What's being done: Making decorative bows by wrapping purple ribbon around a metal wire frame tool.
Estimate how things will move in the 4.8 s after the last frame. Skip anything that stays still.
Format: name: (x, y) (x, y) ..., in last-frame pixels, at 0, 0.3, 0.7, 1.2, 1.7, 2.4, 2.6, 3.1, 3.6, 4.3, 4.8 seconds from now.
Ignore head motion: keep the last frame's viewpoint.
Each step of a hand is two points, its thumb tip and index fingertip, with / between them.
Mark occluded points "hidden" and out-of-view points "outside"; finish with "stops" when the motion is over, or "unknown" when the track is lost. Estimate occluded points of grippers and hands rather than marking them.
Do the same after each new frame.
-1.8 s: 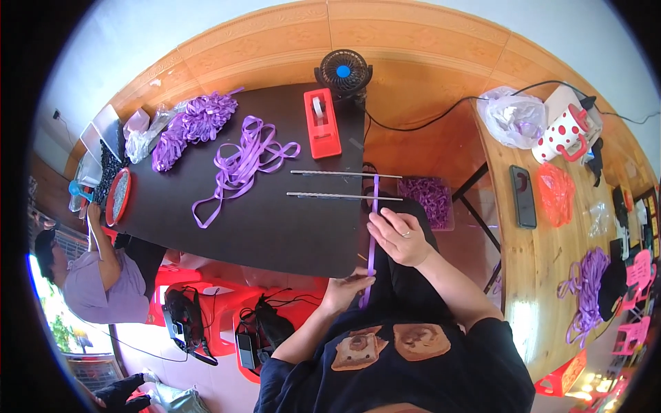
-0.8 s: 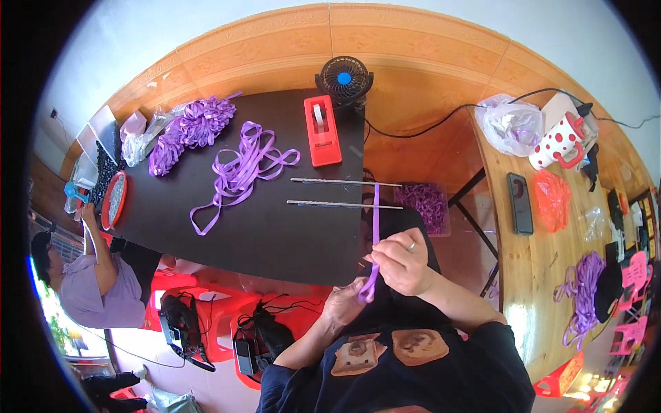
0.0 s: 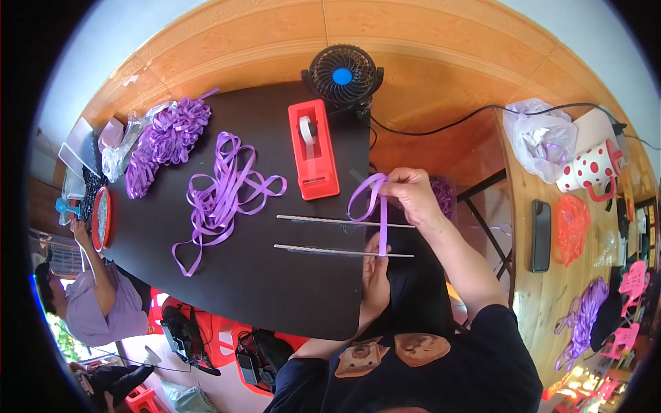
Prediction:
purple ribbon loop: (380, 201) (381, 213) (376, 227) (376, 228) (379, 245) (378, 253) (378, 256) (378, 260) (384, 213) (377, 227) (375, 226)
left hand: (383, 254)/(376, 236) (380, 237)/(368, 215) (383, 226)/(390, 221) (381, 241)/(386, 235) (381, 284)/(387, 279) (371, 304)/(377, 308) (369, 306)/(376, 315) (370, 307)/(376, 305) (388, 258)/(385, 241) (379, 234)/(380, 221) (377, 239)/(382, 230)
right hand: (380, 190)/(386, 190) (374, 211)/(380, 215) (374, 217)/(372, 217) (392, 276)/(388, 284) (378, 270)/(378, 274) (377, 268)/(377, 275) (394, 286)/(391, 280) (381, 313)/(378, 305) (383, 191)/(386, 195) (386, 242)/(381, 240) (386, 255)/(380, 249)

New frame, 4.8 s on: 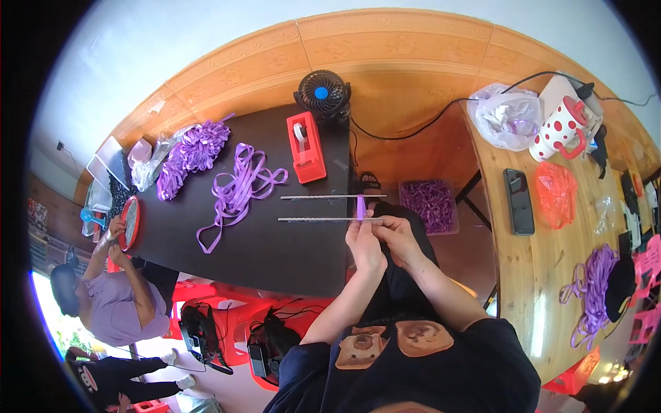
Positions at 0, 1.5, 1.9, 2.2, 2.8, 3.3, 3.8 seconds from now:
purple ribbon loop: (360, 208) (362, 212) (363, 217) (364, 223) (362, 211) stops
piece of clear tape: hidden hidden hidden (304, 154) (338, 175) (359, 204) (362, 206)
left hand: (364, 219)/(368, 211) (335, 216)/(375, 218) (338, 214)/(376, 218) (338, 216)/(376, 217) (335, 216)/(375, 217) (333, 218)/(373, 219) (332, 220)/(373, 221)
right hand: (372, 230)/(366, 225) (318, 149)/(322, 156) (306, 148)/(308, 154) (307, 165)/(311, 172) (340, 174)/(343, 172) (368, 209)/(373, 211) (369, 212)/(375, 211)

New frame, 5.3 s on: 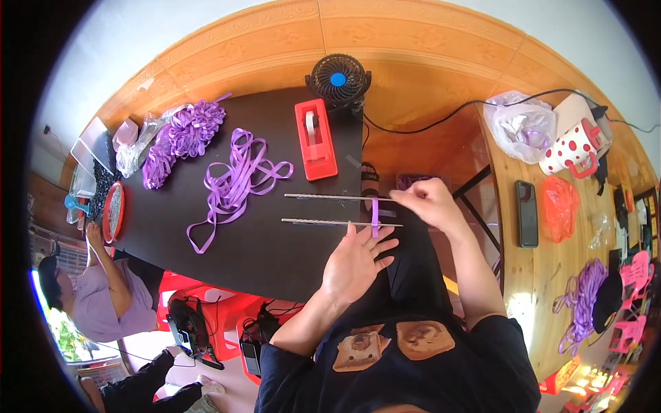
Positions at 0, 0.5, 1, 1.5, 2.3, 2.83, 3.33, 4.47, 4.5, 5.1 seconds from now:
loose tangle of purple ribbons: (236, 180) (236, 180) (236, 180) (236, 180) (236, 180) (236, 180) (236, 180) (243, 174) (241, 175) (234, 163)
left hand: (347, 224)/(385, 225) (346, 227)/(384, 225) (347, 228)/(385, 227) (346, 226)/(386, 226) (345, 223)/(386, 223) (346, 224)/(387, 225) (378, 253)/(399, 247) (225, 218)/(224, 219) (207, 212)/(206, 213) (175, 137)/(179, 121)
right hand: (397, 199)/(407, 209) (387, 218)/(384, 219) (372, 224)/(365, 221) (371, 219)/(365, 198) (389, 205)/(374, 184) (379, 215)/(367, 189) (376, 204)/(360, 188) (441, 226)/(439, 220) (441, 227)/(440, 220) (439, 230)/(434, 226)

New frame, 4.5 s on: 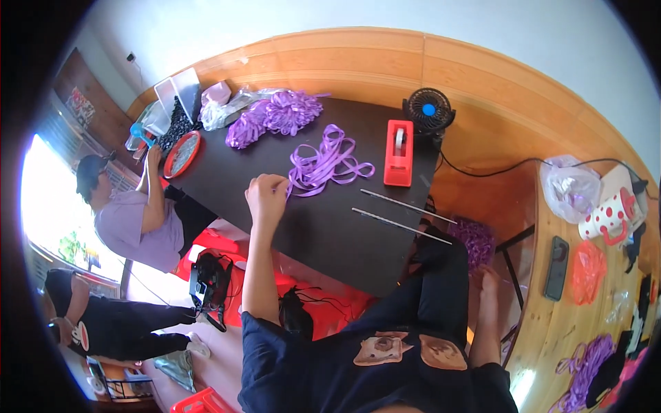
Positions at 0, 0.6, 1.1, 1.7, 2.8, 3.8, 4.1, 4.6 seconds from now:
purple ribbon loop: hidden hidden hidden hidden (296, 161) (394, 247) (419, 233) (458, 278)
loose tangle of purple ribbons: (324, 163) (329, 149) (341, 161) (310, 157) (315, 160) stops
left hand: (286, 183)/(284, 184) (285, 109)/(291, 98) (327, 170)/(331, 154) (282, 106)/(285, 104) (312, 148)/(309, 144) (398, 194)/(401, 191) (388, 202)/(390, 200) (445, 280)/(454, 273)
right hand: (478, 269)/(478, 263) (475, 270)/(472, 265) (473, 273)/(470, 269) (472, 275)/(468, 270) (468, 264)/(462, 259) (469, 259)/(482, 229) (445, 276)/(430, 264) (455, 286)/(451, 276)

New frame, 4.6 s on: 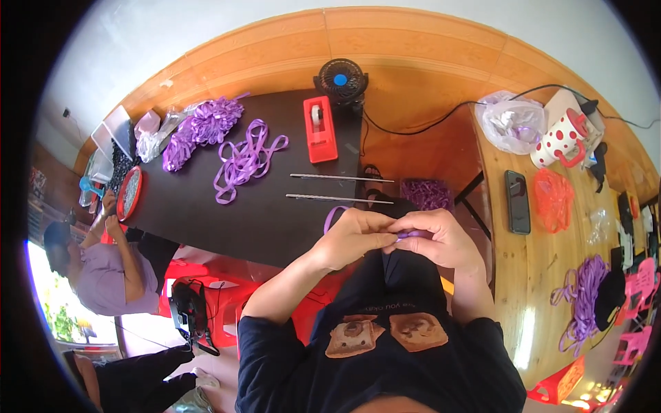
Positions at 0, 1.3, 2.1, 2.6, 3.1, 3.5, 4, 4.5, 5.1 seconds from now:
purple ribbon loop: (405, 235) (404, 257) (366, 209) (366, 203) (375, 203) (372, 200) (369, 198) (392, 217) (389, 250)
left hand: (391, 240)/(400, 231) (386, 330)/(400, 319) (357, 170)/(352, 137) (368, 191)/(348, 127) (378, 196)/(355, 125) (377, 193)/(351, 124) (362, 171)/(349, 127) (385, 217)/(402, 207) (380, 239)/(381, 248)
right hand: (403, 244)/(395, 234) (415, 201)/(409, 197) (378, 278)/(374, 272) (383, 268)/(381, 266) (385, 276)/(380, 269) (387, 267)/(385, 262) (392, 260)/(392, 257) (415, 228)/(416, 201) (393, 241)/(393, 234)

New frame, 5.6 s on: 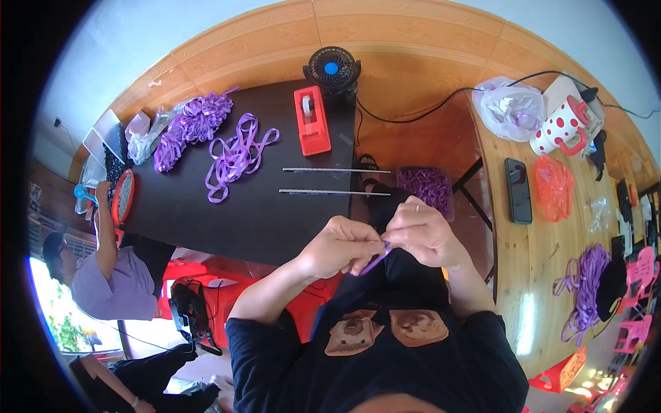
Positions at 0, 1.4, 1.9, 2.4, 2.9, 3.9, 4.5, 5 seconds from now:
purple ribbon loop: (379, 256) (371, 180) (374, 201) (366, 231) (367, 237) (366, 229) (368, 209) (370, 170)
left hand: (380, 246)/(381, 257) (371, 204)/(374, 196) (378, 223)/(383, 219) (367, 279)/(373, 276) (365, 273)/(366, 267) (368, 271)/(366, 271) (365, 257)/(373, 250) (376, 212)/(372, 198)
right hand: (393, 250)/(390, 244) (375, 164)/(373, 158) (363, 198)/(362, 197) (361, 265)/(364, 267) (366, 301)/(367, 301) (371, 259)/(363, 249) (368, 200)/(364, 188) (367, 145)/(364, 146)

